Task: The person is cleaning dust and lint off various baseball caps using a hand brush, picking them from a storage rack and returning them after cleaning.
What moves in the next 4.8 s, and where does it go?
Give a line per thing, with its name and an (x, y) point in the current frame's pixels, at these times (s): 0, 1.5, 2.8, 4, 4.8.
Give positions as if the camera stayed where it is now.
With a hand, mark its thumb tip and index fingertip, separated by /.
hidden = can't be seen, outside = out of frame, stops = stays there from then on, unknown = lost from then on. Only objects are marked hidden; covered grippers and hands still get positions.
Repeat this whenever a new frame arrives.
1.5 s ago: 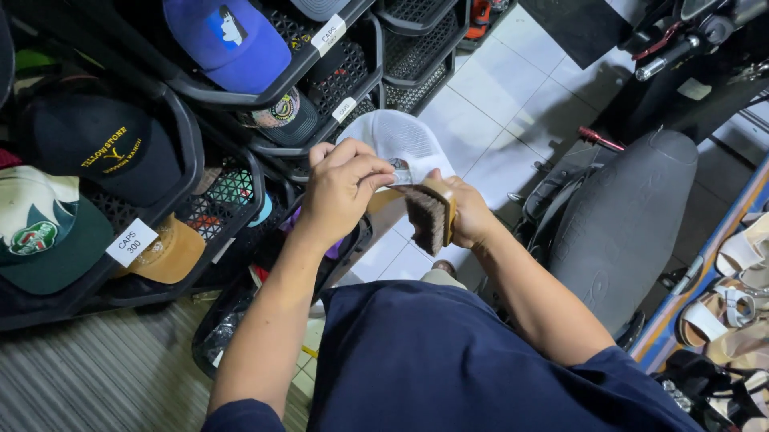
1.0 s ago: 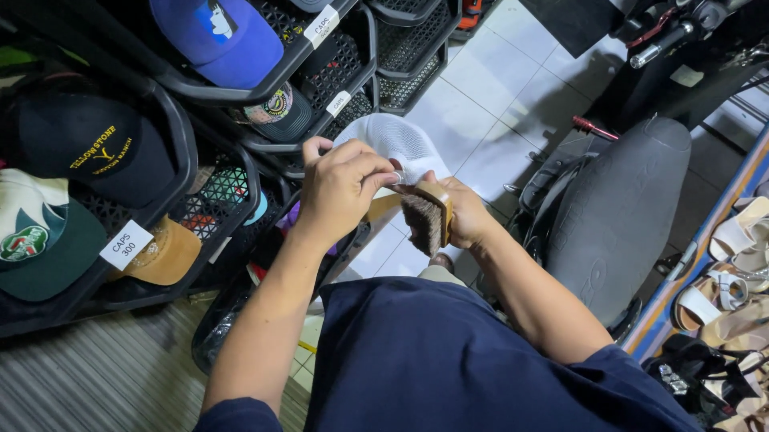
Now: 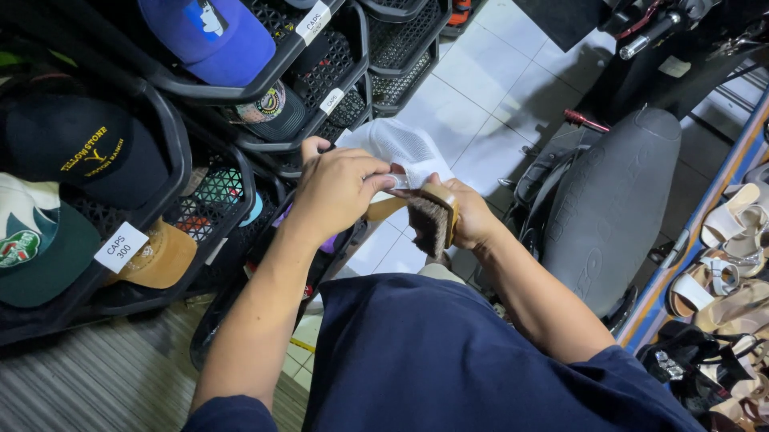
wooden hand brush: (434, 220) (434, 241) (434, 247) (449, 219) (411, 216)
tan and white mesh cap: (394, 161) (391, 195) (376, 177) (388, 149) (390, 167)
left hand: (392, 177)/(392, 175) (393, 198)/(393, 200) (382, 198)/(384, 189) (397, 170)/(396, 166) (391, 193)/(379, 192)
right hand: (425, 170)/(421, 216) (425, 196)/(428, 215) (424, 211)/(414, 215) (436, 186)/(419, 182) (405, 178)/(401, 182)

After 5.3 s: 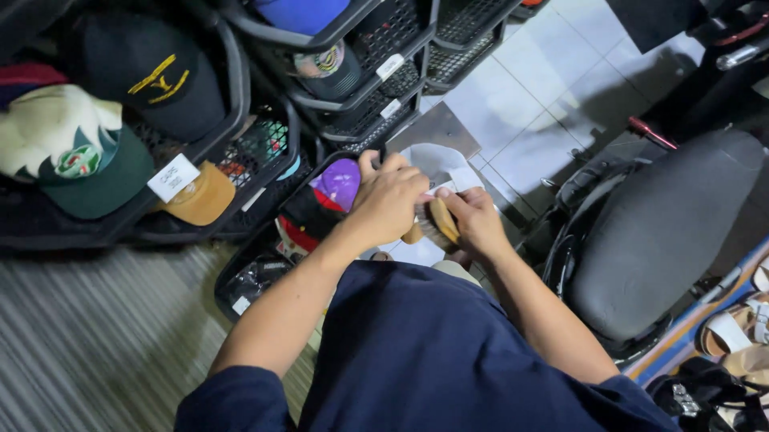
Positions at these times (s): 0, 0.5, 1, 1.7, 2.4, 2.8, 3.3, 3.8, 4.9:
wooden hand brush: (442, 220) (461, 247) (487, 231) (527, 202) (510, 195) (518, 234) (467, 241) (477, 241) (498, 187)
tan and white mesh cap: (433, 180) (441, 165) (450, 144) (440, 123) (397, 109) (337, 82) (351, 65) (336, 62) (336, 62)
black mesh cap with yellow Rude Reckless lettering: hidden hidden hidden hidden hidden hidden hidden (371, 23) (436, 66)
left hand: (433, 196)/(419, 199) (422, 158)/(423, 173) (488, 183)/(452, 171) (383, 124)/(419, 105) (401, 162)/(390, 150) (317, 101)/(311, 103) (376, 101)/(370, 99) (357, 32)/(358, 38) (405, 82)/(411, 76)
right hand: (442, 192)/(440, 202) (455, 212)/(463, 198) (473, 194)/(466, 187) (513, 152)/(486, 167) (491, 151)/(475, 173) (513, 193)/(500, 205) (489, 204)/(456, 215) (485, 213)/(467, 225) (499, 167)/(500, 164)

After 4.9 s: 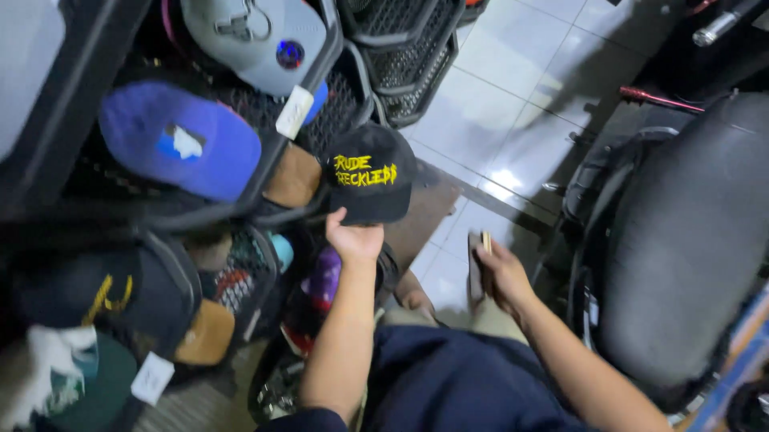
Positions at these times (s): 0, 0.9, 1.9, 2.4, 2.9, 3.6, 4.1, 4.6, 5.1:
wooden hand brush: (479, 266) (490, 236) (351, 276) (324, 359) (402, 298) (394, 257) (461, 347) (441, 394) (472, 385)
black mesh cap with yellow Rude Reckless lettering: (371, 173) (423, 259) (366, 303) (347, 285) (362, 311) (359, 297) (344, 303) (371, 335) (387, 327)
left hand: (345, 203)/(350, 188) (366, 301)/(393, 256) (357, 334)/(357, 302) (279, 330)/(313, 295) (294, 345)/(322, 304) (294, 343)/(319, 300) (276, 347)/(311, 287) (377, 312)/(328, 279) (390, 319)/(356, 282)
right hand: (473, 248)/(475, 236) (501, 260)/(500, 232) (366, 296)/(358, 278) (339, 382)/(324, 355) (420, 314)/(415, 285) (414, 281)/(407, 254) (443, 365)/(438, 327) (433, 416)/(412, 378) (462, 408)/(445, 357)

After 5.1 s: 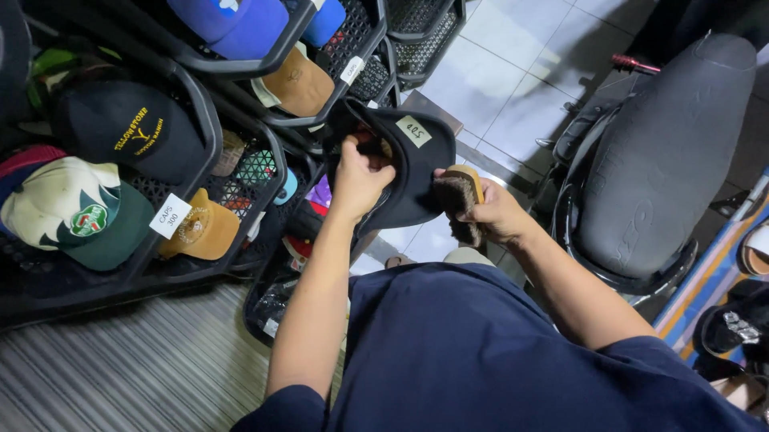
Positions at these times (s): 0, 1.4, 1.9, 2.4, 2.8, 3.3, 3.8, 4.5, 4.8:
wooden hand brush: (463, 202) (485, 182) (476, 171) (446, 207) (438, 212) (406, 136) (424, 93) (453, 105) (419, 117)
black mesh cap with yellow Rude Reckless lettering: (390, 163) (425, 127) (398, 124) (372, 140) (369, 146) (378, 128) (378, 137) (368, 136) (383, 137)
left hand: (392, 168)/(364, 138) (422, 155)/(401, 133) (324, 125)/(301, 140) (293, 141)/(320, 105) (293, 139)/(320, 110) (341, 129)/(380, 114) (325, 150)/(358, 117) (306, 145)/(356, 115) (374, 144)/(384, 124)
right hand: (452, 221)/(441, 181) (478, 195)/(473, 172) (476, 189)/(469, 149) (453, 194)/(453, 194) (441, 198)/(443, 197) (402, 160)/(406, 130) (423, 115)/(423, 78) (454, 108)/(457, 82) (425, 138)/(422, 102)

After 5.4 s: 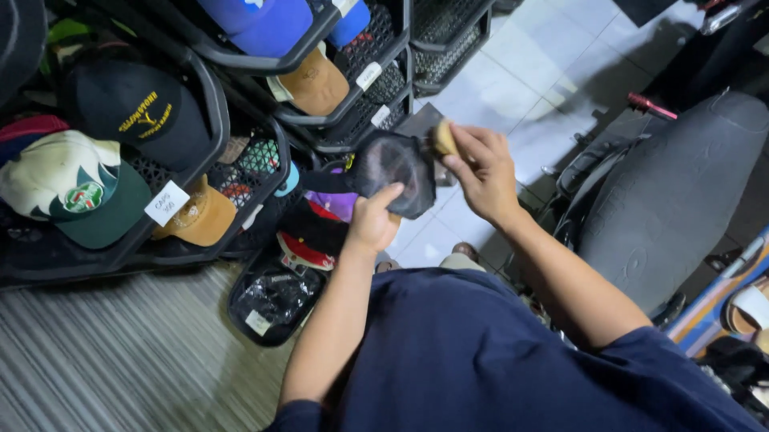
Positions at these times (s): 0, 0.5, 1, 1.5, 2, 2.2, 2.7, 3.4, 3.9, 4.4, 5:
wooden hand brush: (443, 144) (441, 144) (443, 170) (421, 131) (412, 117) (366, 119) (463, 117) (499, 130) (449, 176) (451, 205) (313, 135)
black mesh cap with yellow Rude Reckless lettering: (384, 173) (374, 179) (370, 176) (361, 162) (356, 166) (363, 163) (373, 133) (355, 106) (376, 108) (371, 127) (383, 132)
left hand: (401, 186)/(397, 169) (405, 215)/(409, 206) (394, 226)/(389, 210) (382, 191)/(392, 173) (396, 203)/(394, 199) (407, 193)/(397, 203) (404, 185)/(392, 144) (424, 132)/(405, 147) (454, 195)/(430, 167) (342, 166)/(352, 136) (319, 180)/(348, 146)
right hand: (442, 163)/(447, 131) (435, 156)/(438, 129) (437, 177)/(439, 156) (418, 153)/(420, 116) (412, 133)/(410, 102) (375, 142)/(372, 104) (479, 93)/(469, 81) (505, 123)/(495, 102) (459, 199)/(449, 160) (455, 196)/(439, 185) (319, 161)/(312, 129)

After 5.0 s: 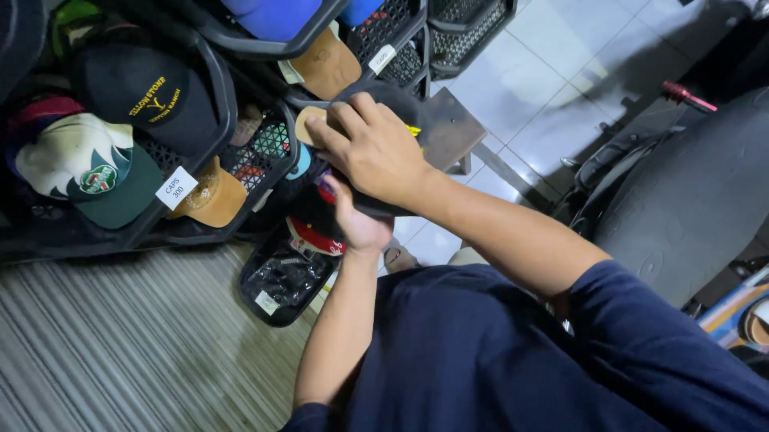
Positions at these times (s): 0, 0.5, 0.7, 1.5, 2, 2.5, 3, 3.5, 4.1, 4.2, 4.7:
wooden hand brush: (315, 127) (381, 186) (354, 122) (333, 95) (461, 165) (492, 154) (507, 138) (492, 178) (466, 178) (462, 178) (441, 177)
black mesh cap with yellow Rude Reckless lettering: (387, 126) (322, 150) (341, 162) (333, 160) (347, 156) (414, 126) (442, 111) (465, 131) (456, 166) (454, 170) (411, 138)
left hand: (320, 174)/(351, 139) (260, 180)/(293, 149) (281, 181)/(324, 152) (290, 179)/(317, 158) (277, 180)/(315, 140) (360, 146)/(383, 129) (435, 146)/(385, 89) (463, 138)/(421, 91) (427, 142)/(417, 102) (428, 144)/(420, 108) (383, 122)/(371, 111)
right hand: (320, 154)/(313, 121) (392, 207)/(379, 173) (367, 147)/(361, 115) (342, 116)/(336, 100) (452, 155)/(447, 160) (488, 144)/(470, 131) (490, 134)/(485, 98) (509, 149)/(485, 122) (474, 163)/(454, 133) (466, 166)/(446, 136) (441, 174)/(426, 140)

